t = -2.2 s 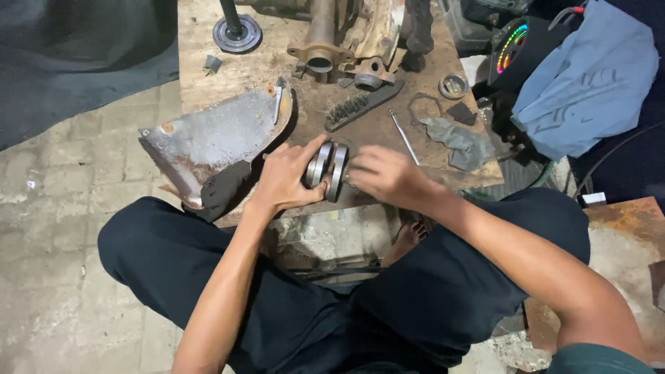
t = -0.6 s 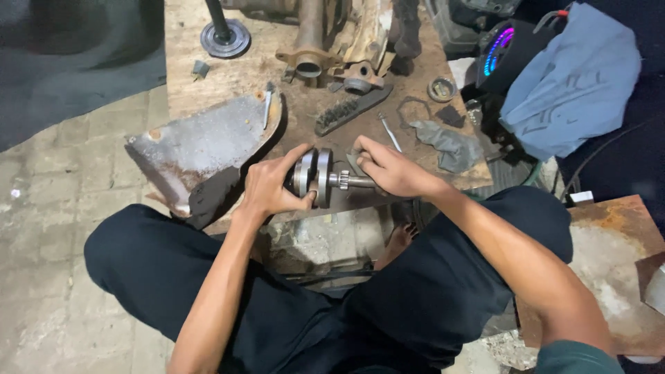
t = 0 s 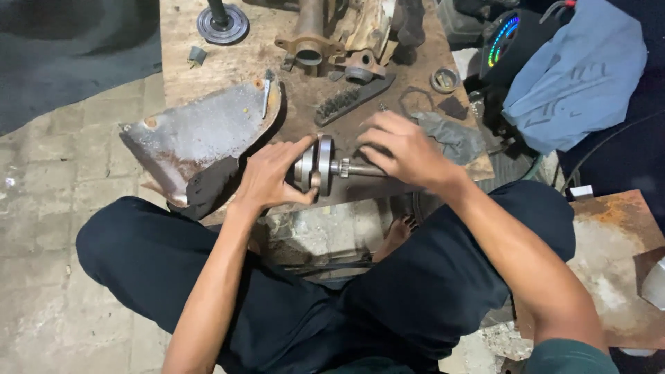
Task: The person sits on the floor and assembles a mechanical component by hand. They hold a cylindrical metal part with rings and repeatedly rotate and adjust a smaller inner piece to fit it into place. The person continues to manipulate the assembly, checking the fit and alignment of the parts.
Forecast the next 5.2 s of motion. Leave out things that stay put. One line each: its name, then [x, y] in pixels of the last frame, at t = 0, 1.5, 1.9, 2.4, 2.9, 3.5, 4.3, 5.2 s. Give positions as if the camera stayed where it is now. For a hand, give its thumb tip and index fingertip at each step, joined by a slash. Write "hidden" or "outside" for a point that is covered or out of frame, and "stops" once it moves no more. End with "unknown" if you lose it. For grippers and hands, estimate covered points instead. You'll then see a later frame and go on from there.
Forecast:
small grey sandpaper piece: [359, 151] hidden hidden hidden [342, 162] [339, 156] [344, 159] [343, 161]
right hand: [363, 147]/[359, 140] [337, 176]/[336, 177] [336, 171]/[340, 174] [338, 165]/[341, 167] [338, 162]/[340, 162] [336, 158]/[338, 161] [339, 160]/[341, 165] [335, 172]/[339, 175]

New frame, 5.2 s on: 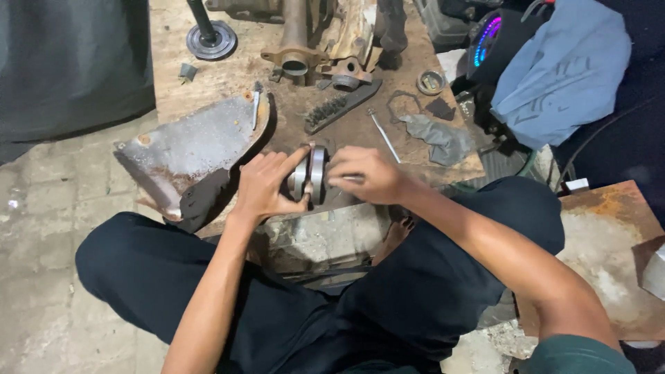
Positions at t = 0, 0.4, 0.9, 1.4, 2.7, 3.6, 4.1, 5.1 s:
small grey sandpaper piece: [336, 167] [336, 168] [345, 154] [333, 169] hidden hidden hidden [337, 165]
left hand: [310, 194]/[307, 149] [310, 201]/[307, 149] stops
right hand: [327, 179]/[332, 182] [341, 169]/[333, 174] [345, 159]/[339, 147] [334, 179]/[330, 176] [338, 191]/[333, 194] [331, 180]/[324, 180] [331, 190]/[324, 188] [342, 166]/[334, 157]

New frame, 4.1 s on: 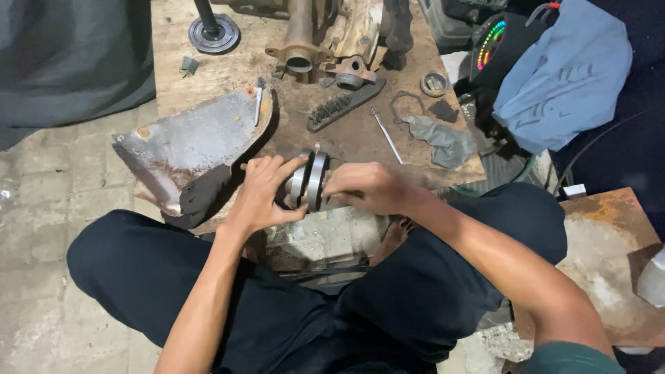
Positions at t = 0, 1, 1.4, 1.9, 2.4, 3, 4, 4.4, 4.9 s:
small grey sandpaper piece: hidden [337, 168] [345, 149] [331, 179] hidden hidden hidden hidden [338, 178]
right hand: [332, 194]/[325, 192] [343, 169]/[335, 160] [354, 145]/[355, 111] [333, 188]/[327, 186] [332, 200]/[324, 197] [331, 190]/[324, 184] [331, 182]/[327, 178] [331, 194]/[326, 189] [334, 179]/[330, 172]

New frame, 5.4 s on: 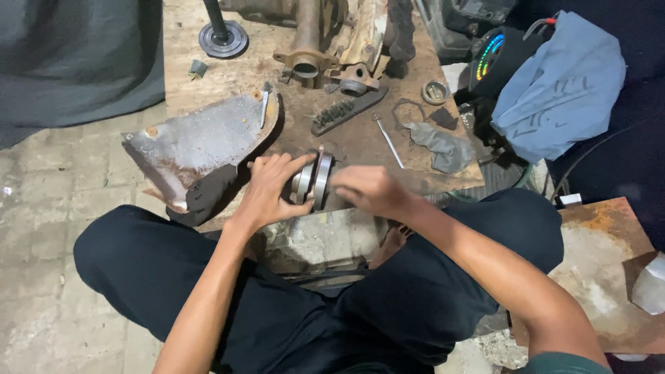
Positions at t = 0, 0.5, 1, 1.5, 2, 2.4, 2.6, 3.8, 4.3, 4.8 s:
small grey sandpaper piece: [343, 173] [342, 172] [341, 170] [349, 159] [367, 140] [349, 147] [338, 151] [344, 181] [336, 175] [336, 174]
left hand: [313, 205]/[314, 155] [314, 204]/[314, 153] [313, 207]/[315, 157] [315, 206]/[314, 158] [315, 205]/[312, 155] [322, 202]/[310, 153] stops
right hand: [335, 189]/[329, 182] [335, 184]/[329, 179] [338, 176]/[335, 166] [345, 160]/[345, 149] [366, 140]/[370, 108] [353, 152]/[344, 148] [352, 166]/[341, 160] [351, 181]/[353, 175] [338, 176]/[351, 177] [338, 179]/[350, 179]

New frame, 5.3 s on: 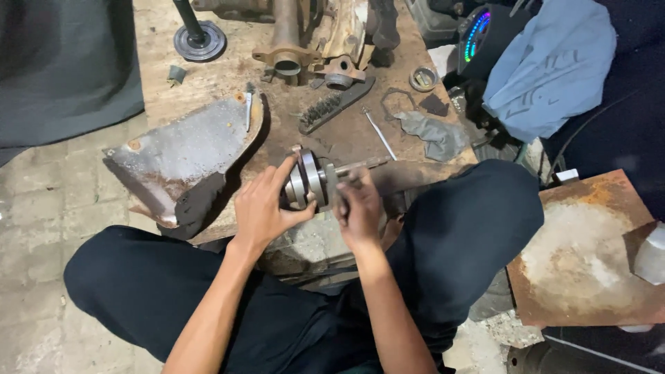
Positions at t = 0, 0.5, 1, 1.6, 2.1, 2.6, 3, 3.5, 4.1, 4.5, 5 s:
small grey sandpaper piece: [331, 182] [324, 178] [323, 176] [321, 173] [322, 175] [322, 176] [323, 178] hidden hidden hidden hidden
left hand: [317, 201]/[293, 156] [316, 201]/[292, 156] [317, 202]/[291, 157] [317, 203]/[293, 157] [315, 203]/[298, 161] [313, 206]/[297, 166] [320, 206]/[294, 158] [320, 212]/[292, 154] stops
right hand: [342, 184]/[352, 179] [331, 186]/[323, 176] [320, 205]/[322, 163] [323, 230]/[323, 176] [314, 211]/[326, 164] [314, 220]/[325, 169] [316, 237]/[327, 181] [315, 228]/[327, 169] [314, 221]/[324, 165] [314, 229]/[324, 172] [315, 227]/[325, 169]

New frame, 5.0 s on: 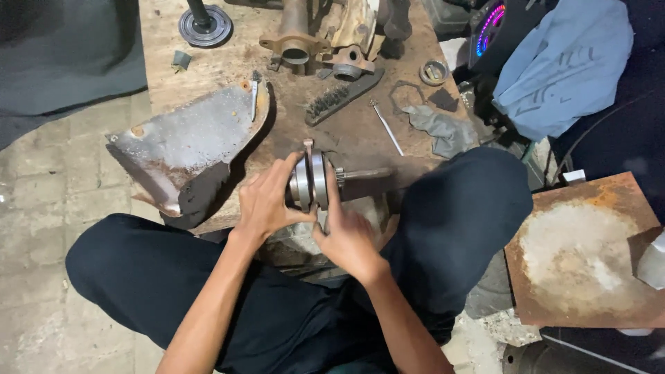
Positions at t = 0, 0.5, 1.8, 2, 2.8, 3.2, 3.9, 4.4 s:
steel crankshaft assembly: [316, 181] [316, 183] [318, 182] [318, 181] [318, 186] [317, 194] [318, 173] [318, 175]
small grey sandpaper piece: hidden [332, 180] hidden hidden [340, 207] [339, 204] [337, 178] [338, 184]
left hand: [324, 212]/[300, 151] [326, 210]/[298, 153] [325, 209]/[299, 151] [325, 210]/[298, 150] [320, 215]/[300, 160] [323, 233]/[302, 164] [323, 209]/[298, 148] [322, 209]/[299, 149]
right hand: [321, 224]/[334, 167] [318, 246]/[332, 176] [326, 246]/[335, 190] [322, 236]/[336, 189] [340, 223]/[347, 219] [336, 212]/[343, 209] [332, 186]/[339, 181] [336, 195]/[337, 176]

